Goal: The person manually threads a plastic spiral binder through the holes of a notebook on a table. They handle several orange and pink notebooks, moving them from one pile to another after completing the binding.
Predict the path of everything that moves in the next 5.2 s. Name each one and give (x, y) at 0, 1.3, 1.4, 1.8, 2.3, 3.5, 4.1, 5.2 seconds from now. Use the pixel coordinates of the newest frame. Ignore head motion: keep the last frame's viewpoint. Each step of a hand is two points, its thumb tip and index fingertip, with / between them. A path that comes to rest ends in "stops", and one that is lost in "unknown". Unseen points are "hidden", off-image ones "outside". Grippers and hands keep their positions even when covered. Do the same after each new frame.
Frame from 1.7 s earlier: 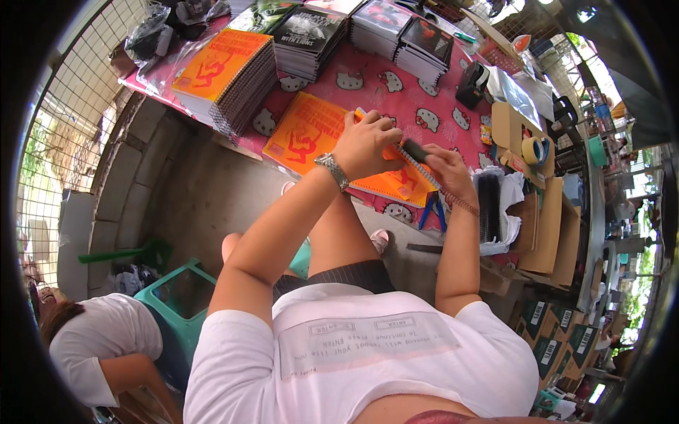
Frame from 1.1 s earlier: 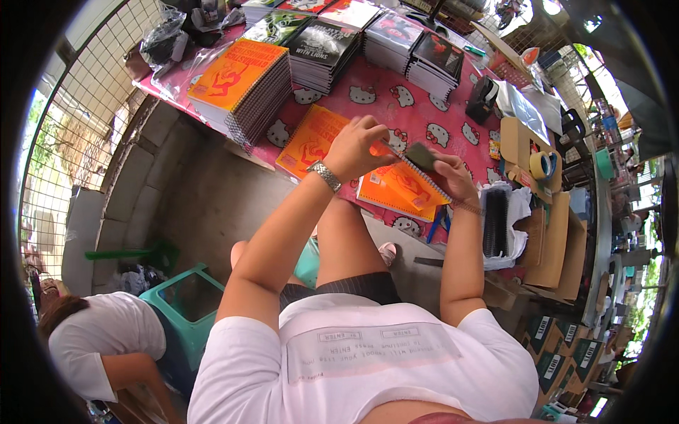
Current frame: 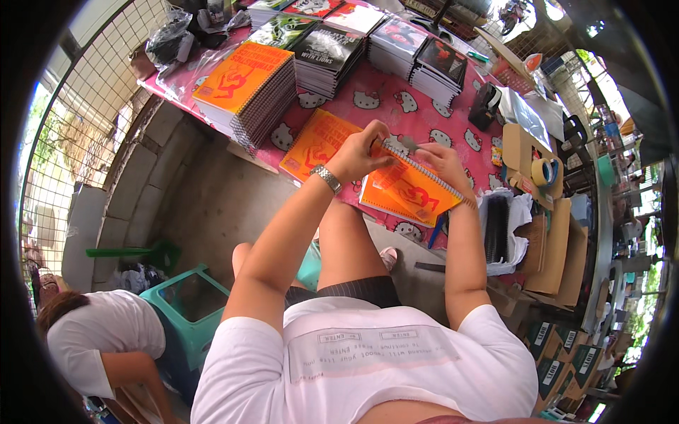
orange gymnastics notebook: (416, 188) (427, 161) (428, 164) (399, 156) (331, 146) stops
orange gymnastics notebook: (382, 195) (382, 195) (382, 195) (382, 195) (382, 195) (444, 176) stops
dark green rubber pad: (411, 145) (460, 178) stops
blue-handled cutting pliers: (438, 227) (401, 192) (403, 194) (433, 209) (456, 231) stops
black spiral binding coil: (426, 173) (427, 150) (428, 153) (395, 127) (357, 161) stops
black spiral binding coil: hidden hidden hidden hidden hidden (491, 206) (467, 214) (465, 218)
left hand: (396, 160)/(387, 138) (390, 170)/(395, 158) (392, 171)/(396, 158) (362, 148)/(363, 135) (351, 165)/(352, 155) (433, 191)/(435, 182) (441, 199)/(431, 188) (441, 199)/(431, 188)
right hand: (425, 157)/(423, 150) (400, 207)/(411, 178) (401, 207)/(412, 178) (434, 205)/(434, 190) (495, 220)/(503, 216) (495, 209)/(494, 199) (462, 212)/(457, 197) (461, 214)/(455, 202)

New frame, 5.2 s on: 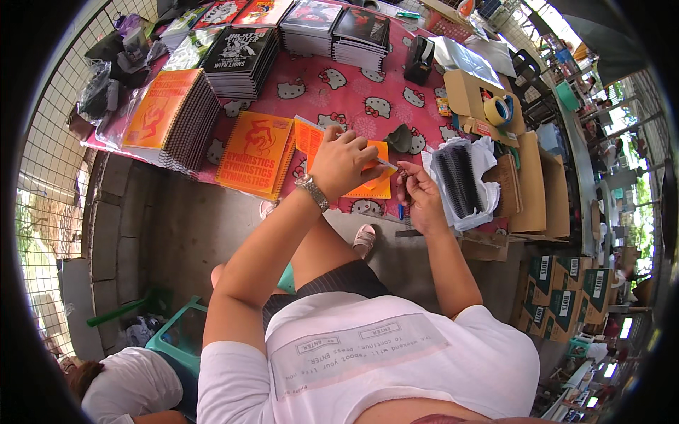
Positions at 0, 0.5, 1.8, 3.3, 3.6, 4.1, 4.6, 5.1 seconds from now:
orange gymnastics notebook: (337, 152) (336, 152) (336, 162) (347, 162) (350, 160) (355, 160) (356, 166) (358, 171)
dark green rubber pad: (399, 139) (399, 139) (399, 167) (385, 158) (398, 159) (367, 142) (366, 134) (370, 145)
black spiral binding coil: (414, 179) (416, 177) (425, 209) (411, 182) (407, 179) (389, 169) (385, 166) (376, 172)
left hand: (380, 167)/(367, 159) (387, 170)/(391, 154) (371, 183)/(357, 163) (372, 174)/(362, 155) (375, 174)/(367, 151) (358, 163)/(346, 142) (345, 154)/(335, 130) (338, 158)/(329, 142)
right hand: (408, 176)/(398, 166) (401, 171)/(399, 158) (430, 174)/(401, 164) (416, 167)/(390, 147) (407, 163)/(383, 148) (408, 151)/(382, 136) (381, 139)/(357, 127) (384, 148)/(355, 129)

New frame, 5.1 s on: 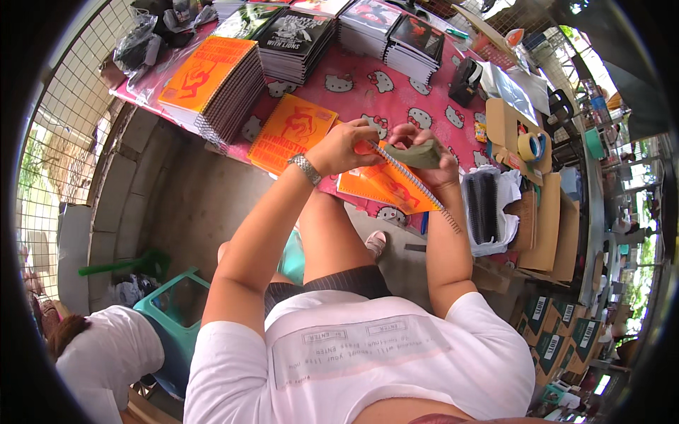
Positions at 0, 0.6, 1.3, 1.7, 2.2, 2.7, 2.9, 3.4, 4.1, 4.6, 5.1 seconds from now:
orange gymnastics notebook: (397, 178) (398, 176) (394, 150) (398, 146) (396, 145) (279, 131) (297, 139) stops
orange gymnastics notebook: (363, 184) (363, 184) (363, 184) (363, 184) (363, 184) (363, 184) (363, 184) (402, 181) (433, 163) (426, 178) (430, 178)
dark green rubber pad: (415, 156) (408, 134) (437, 167) stops
blue-handled cutting pliers: (425, 219) (425, 219) (399, 186) (375, 179) (378, 200) (443, 217) stops
black spiral binding coil: (417, 183) (409, 167) (402, 133) (402, 133) (402, 133) (304, 156) (327, 153) stops
black spiral binding coil: hidden hidden hidden hidden hidden hidden hidden (480, 191) (450, 189) (435, 207) (438, 208)
left hand: (378, 161)/(372, 144) (376, 156)/(367, 140) (365, 142)/(361, 135) (364, 149)/(364, 140) (358, 153)/(364, 142) (331, 108)/(333, 102) (379, 177)/(385, 166) (385, 187)/(394, 185) (409, 175)/(406, 167) (410, 197)/(402, 178) (412, 194)/(399, 180)
right hand: (428, 161)/(403, 137) (405, 149)/(403, 137) (394, 195)/(412, 169) (373, 194)/(384, 162) (382, 191)/(368, 171) (451, 198)/(459, 189) (479, 197)/(484, 195) (478, 193)/(482, 190) (441, 183)/(441, 173) (424, 201)/(427, 194) (426, 204)/(427, 194)

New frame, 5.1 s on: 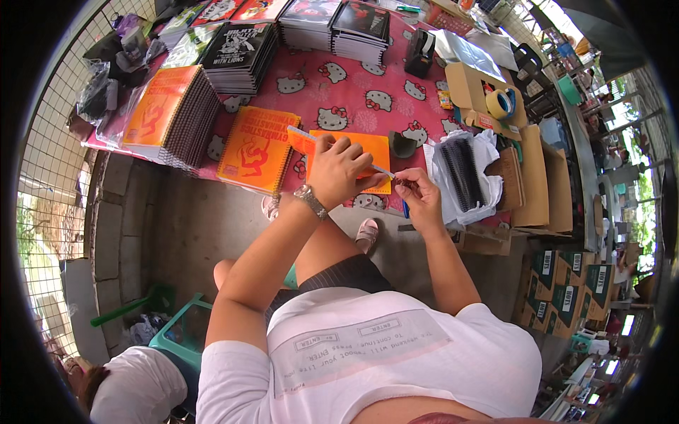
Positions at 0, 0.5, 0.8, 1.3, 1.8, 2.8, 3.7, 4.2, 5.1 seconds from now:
orange gymnastics notebook: (336, 158) (334, 151) (332, 151) (328, 149) (339, 154) (341, 158) (343, 161) (341, 160) (353, 167)
dark green rubber pad: (402, 145) (402, 145) (402, 145) (397, 140) (398, 167) (388, 162) (359, 142) (346, 132) (358, 129)
black spiral binding coil: (411, 184) (413, 179) (412, 179) (411, 189) (418, 199) (407, 190) (384, 172) (369, 158) (371, 165)
left hand: (380, 176)/(364, 165) (385, 173)/(384, 159) (383, 174)/(391, 162) (360, 167)/(350, 153) (370, 180)/(358, 159) (368, 181)/(359, 156) (350, 165)/(336, 142) (324, 150)/(314, 135) (329, 152)/(320, 135)
right hand: (398, 183)/(397, 173) (403, 171)/(398, 162) (398, 175)/(402, 157) (388, 144)/(402, 136) (407, 175)/(387, 162) (414, 167)/(383, 152) (384, 152)/(355, 140) (367, 140)/(339, 130) (361, 132)/(334, 128)

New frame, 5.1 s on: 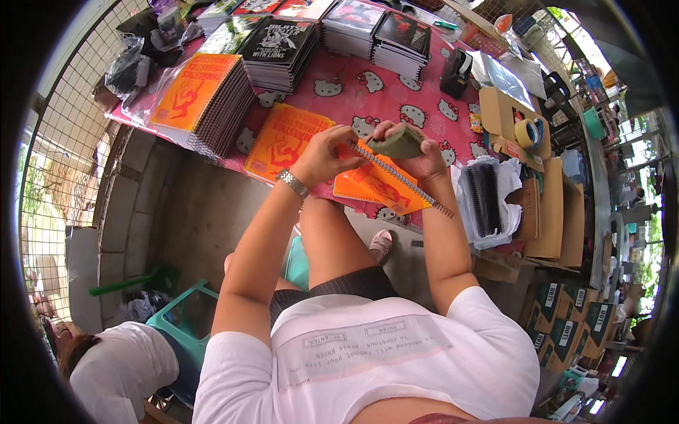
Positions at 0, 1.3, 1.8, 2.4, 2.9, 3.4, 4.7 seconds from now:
orange gymnastics notebook: (386, 180) (382, 140) (381, 149) (290, 144) stops
orange gymnastics notebook: (359, 184) (359, 184) (359, 184) (359, 184) (403, 178) (418, 166) (400, 163)
dark green rubber pad: (397, 143) (442, 165) stops
blue-handled cutting pliers: hidden (355, 174) (369, 197) (436, 215) stops
black spiral binding coil: (403, 180) (383, 129) (385, 137) (320, 156) stops
black spiral binding coil: hidden hidden hidden hidden (492, 186) (435, 190) (439, 189)
left hand: (362, 161)/(356, 143) (338, 149)/(341, 140) (343, 158)/(346, 147) (300, 155)/(294, 143) (383, 202)/(388, 197) (409, 168)/(403, 159) (415, 182)/(411, 174)
right hand: (399, 147)/(372, 139) (355, 184)/(364, 154) (378, 186)/(364, 182) (473, 192)/(481, 188) (491, 184)/(493, 174) (446, 187)/(433, 169) (426, 192)/(425, 178)

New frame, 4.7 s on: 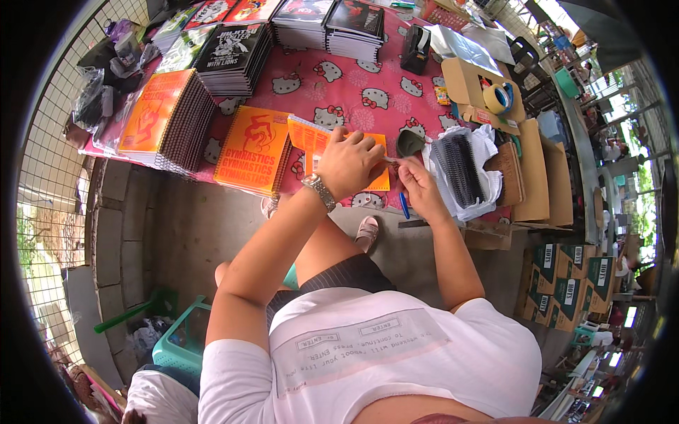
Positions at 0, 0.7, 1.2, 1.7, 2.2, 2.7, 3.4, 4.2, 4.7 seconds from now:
orange gymnastics notebook: (334, 147) (333, 148) (328, 154) (332, 156) (329, 160) (329, 159) (318, 168) (312, 164) (332, 166)
dark green rubber pad: (410, 142) (403, 135) (397, 132) (379, 169) (401, 166) (374, 159) (357, 150) (343, 133) (346, 136)
black spiral binding coil: (408, 167) (409, 186) (414, 185) (408, 197) (413, 204) (405, 186) (384, 177) (373, 166) (381, 169)
left hand: (382, 164)/(377, 157) (379, 173)/(377, 165) (375, 174)/(359, 153) (367, 184)/(358, 160) (364, 183)/(357, 160) (363, 181)/(352, 153) (340, 171)/(325, 152) (313, 149)/(296, 132) (333, 154)/(319, 136)
right hand: (395, 172)/(392, 159) (399, 146)/(404, 136) (392, 136)/(403, 130) (409, 171)/(387, 164) (399, 168)/(379, 155) (391, 160)/(369, 153) (367, 154)/(351, 148) (360, 125)/(335, 126) (352, 144)/(340, 137)

